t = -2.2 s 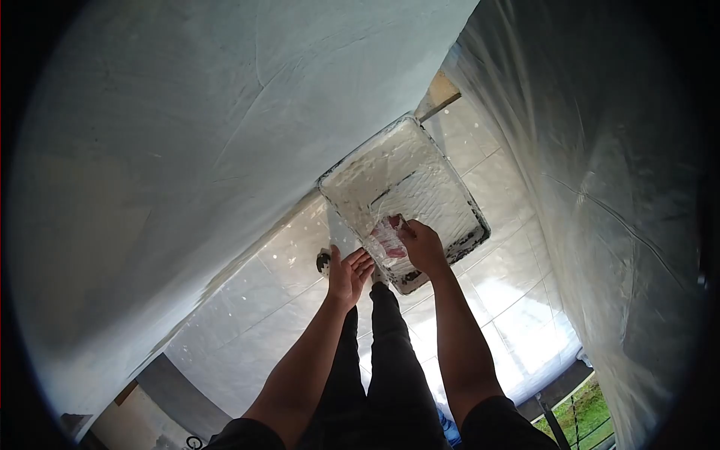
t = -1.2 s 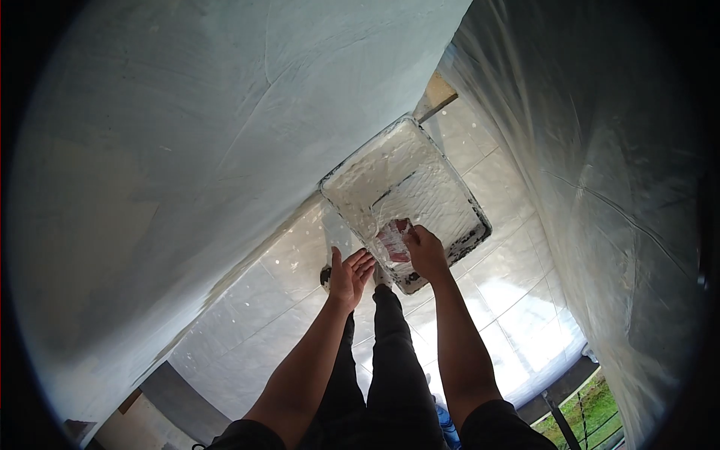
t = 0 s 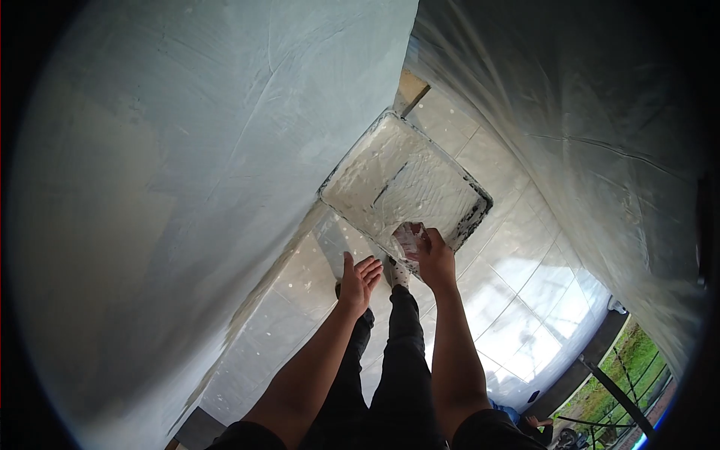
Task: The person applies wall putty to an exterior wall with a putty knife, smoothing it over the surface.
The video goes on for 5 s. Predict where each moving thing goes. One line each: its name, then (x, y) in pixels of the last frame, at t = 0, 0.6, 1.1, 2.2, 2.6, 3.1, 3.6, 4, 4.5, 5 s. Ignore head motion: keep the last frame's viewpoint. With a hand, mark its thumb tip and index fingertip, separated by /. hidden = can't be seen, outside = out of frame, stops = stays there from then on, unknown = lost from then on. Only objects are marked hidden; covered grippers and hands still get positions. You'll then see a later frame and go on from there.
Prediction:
red plastic putty scraper: (408, 240) (406, 235) (430, 249) (462, 261) hidden hidden hidden hidden hidden hidden
left hand: (341, 253)/(372, 257) (345, 249)/(379, 256) (318, 274)/(360, 271) (216, 408)/(287, 312) unknown
right hand: (420, 240)/(423, 236) (419, 234)/(421, 232) (449, 248)/(432, 233) (496, 279)/(469, 236) unknown

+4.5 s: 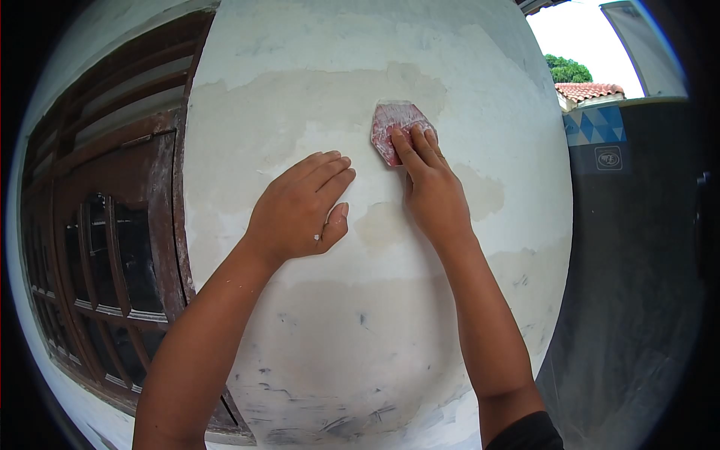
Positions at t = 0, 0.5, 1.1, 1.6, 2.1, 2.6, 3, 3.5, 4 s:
red plastic putty scraper: (399, 130) (398, 128) (404, 153) (401, 155) (414, 139) (424, 129) (432, 134) (416, 130) (403, 122)
right hand: (415, 167)/(398, 128) (417, 164)/(398, 126) (425, 189)/(404, 154) (424, 189)/(402, 153) (433, 176)/(416, 140) (439, 164)/(427, 129) (447, 171)/(434, 135) (435, 164)/(419, 128) (424, 160)/(410, 123)

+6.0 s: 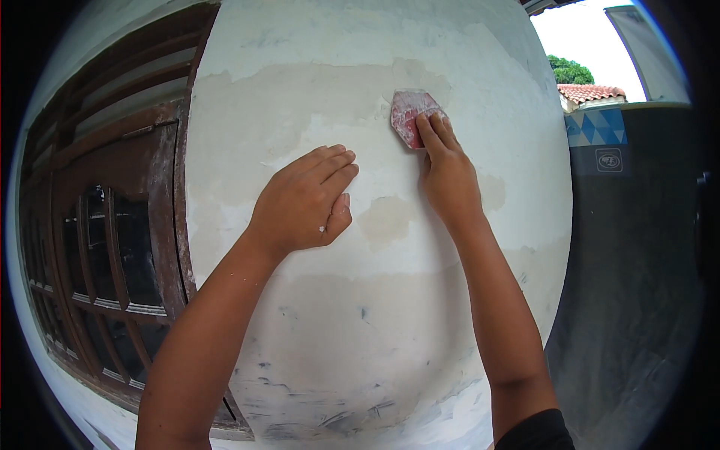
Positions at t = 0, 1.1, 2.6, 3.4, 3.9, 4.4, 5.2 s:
red plastic putty scraper: (416, 118) (427, 133) (407, 114) (471, 358) (488, 388) (479, 446) outside
right hand: (438, 153)/(426, 118) (442, 166)/(434, 133) (429, 153)/(421, 116) (488, 369)/(482, 359) (501, 392)/(496, 385) (484, 446)/(483, 446) outside

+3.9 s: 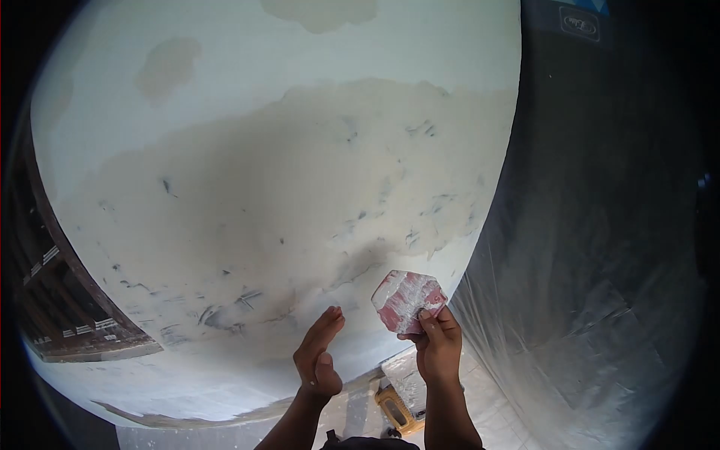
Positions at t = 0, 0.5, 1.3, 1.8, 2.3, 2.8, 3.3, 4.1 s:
red plastic putty scraper: (407, 301) (429, 358) (402, 372) (400, 375) (401, 378) (407, 383) stops
left hand: (323, 350)/(340, 319) (353, 369)/(371, 375) (371, 372)/(385, 384) (373, 376)/(388, 387) unknown
right hand: (426, 311)/(419, 298) (434, 358)/(434, 358) (406, 370)/(408, 373) (405, 373)/(407, 376) (406, 376)/(408, 379) (412, 380)/(411, 383) (410, 382)/(413, 385) (409, 385)/(411, 388)

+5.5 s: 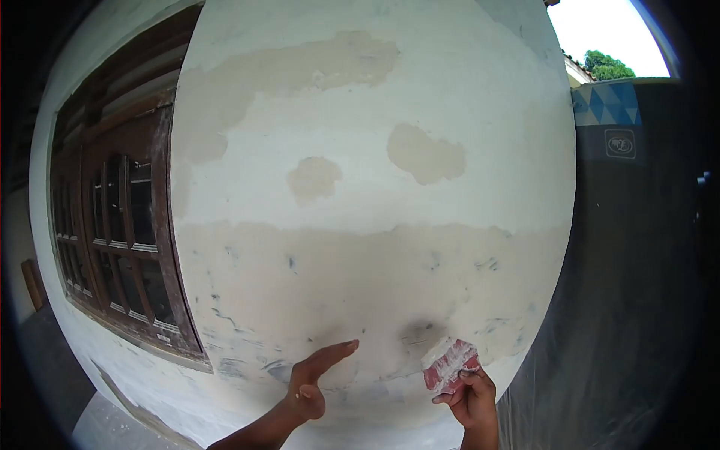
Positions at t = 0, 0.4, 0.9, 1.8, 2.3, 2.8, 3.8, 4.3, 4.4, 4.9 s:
red plastic putty scraper: (450, 366) (355, 126) (320, 98) (316, 121) (315, 126) (317, 113) (310, 104) (317, 108) (317, 124) (324, 126)
left hand: (302, 391)/(352, 346) (263, 183)/(281, 151) (256, 181)/(278, 150) (258, 183)/(277, 157) (256, 183)/(277, 156) (257, 184)/(277, 158) stops
right hand: (465, 376)/(454, 355) (369, 156)/(362, 142) (333, 126)/(322, 96) (317, 152)/(320, 121) (309, 160)/(315, 128) (312, 147)/(321, 112) (306, 139)/(309, 108) (309, 141)/(317, 113) (308, 156)/(316, 128) (314, 153)/(324, 125)

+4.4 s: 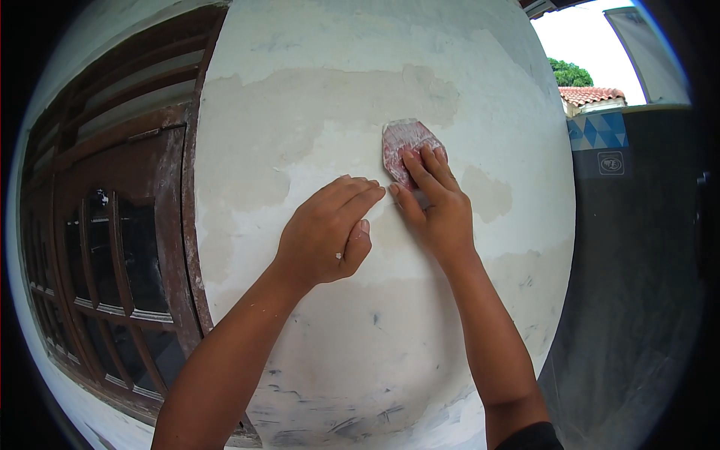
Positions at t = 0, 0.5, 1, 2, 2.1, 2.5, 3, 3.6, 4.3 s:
red plastic putty scraper: (409, 150) (419, 154) (423, 159) (413, 148) (407, 127) (409, 147) (412, 148) (409, 131) (416, 162)
right hand: (396, 187)/(407, 154) (405, 184)/(417, 152) (405, 188)/(418, 157) (399, 181)/(407, 150) (394, 162)/(402, 131) (394, 181)/(400, 151) (400, 182)/(405, 151) (399, 169)/(404, 136) (403, 191)/(410, 160)

